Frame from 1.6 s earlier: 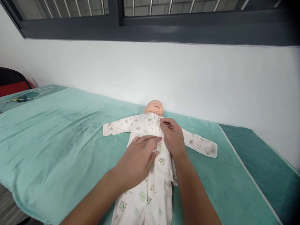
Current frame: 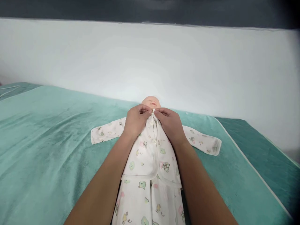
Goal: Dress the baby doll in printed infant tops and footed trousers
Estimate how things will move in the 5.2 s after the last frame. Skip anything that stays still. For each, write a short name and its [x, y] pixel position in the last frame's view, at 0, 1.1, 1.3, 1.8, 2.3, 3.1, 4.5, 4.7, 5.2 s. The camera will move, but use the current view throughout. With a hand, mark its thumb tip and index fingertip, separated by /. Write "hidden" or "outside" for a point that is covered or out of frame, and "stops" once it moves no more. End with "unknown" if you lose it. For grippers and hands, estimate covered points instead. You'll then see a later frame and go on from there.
white printed infant top: [152, 141] [149, 146] [150, 148] [152, 148] [151, 149] [151, 150] [149, 155] stops
left hand: [152, 111]/[152, 112] [147, 119]/[150, 118] [147, 123]/[150, 126] [151, 126]/[150, 129] [152, 123]/[153, 128] [155, 126]/[155, 133] [156, 143]/[153, 144] [157, 144]/[152, 143] [154, 144]/[151, 142]
right hand: [155, 111]/[152, 113] [155, 134]/[155, 133] [157, 133]/[158, 135] [159, 129]/[159, 131] [158, 125]/[155, 125] [151, 136]/[153, 128] [152, 136]/[159, 146] [152, 135]/[159, 146] [151, 138]/[158, 144]

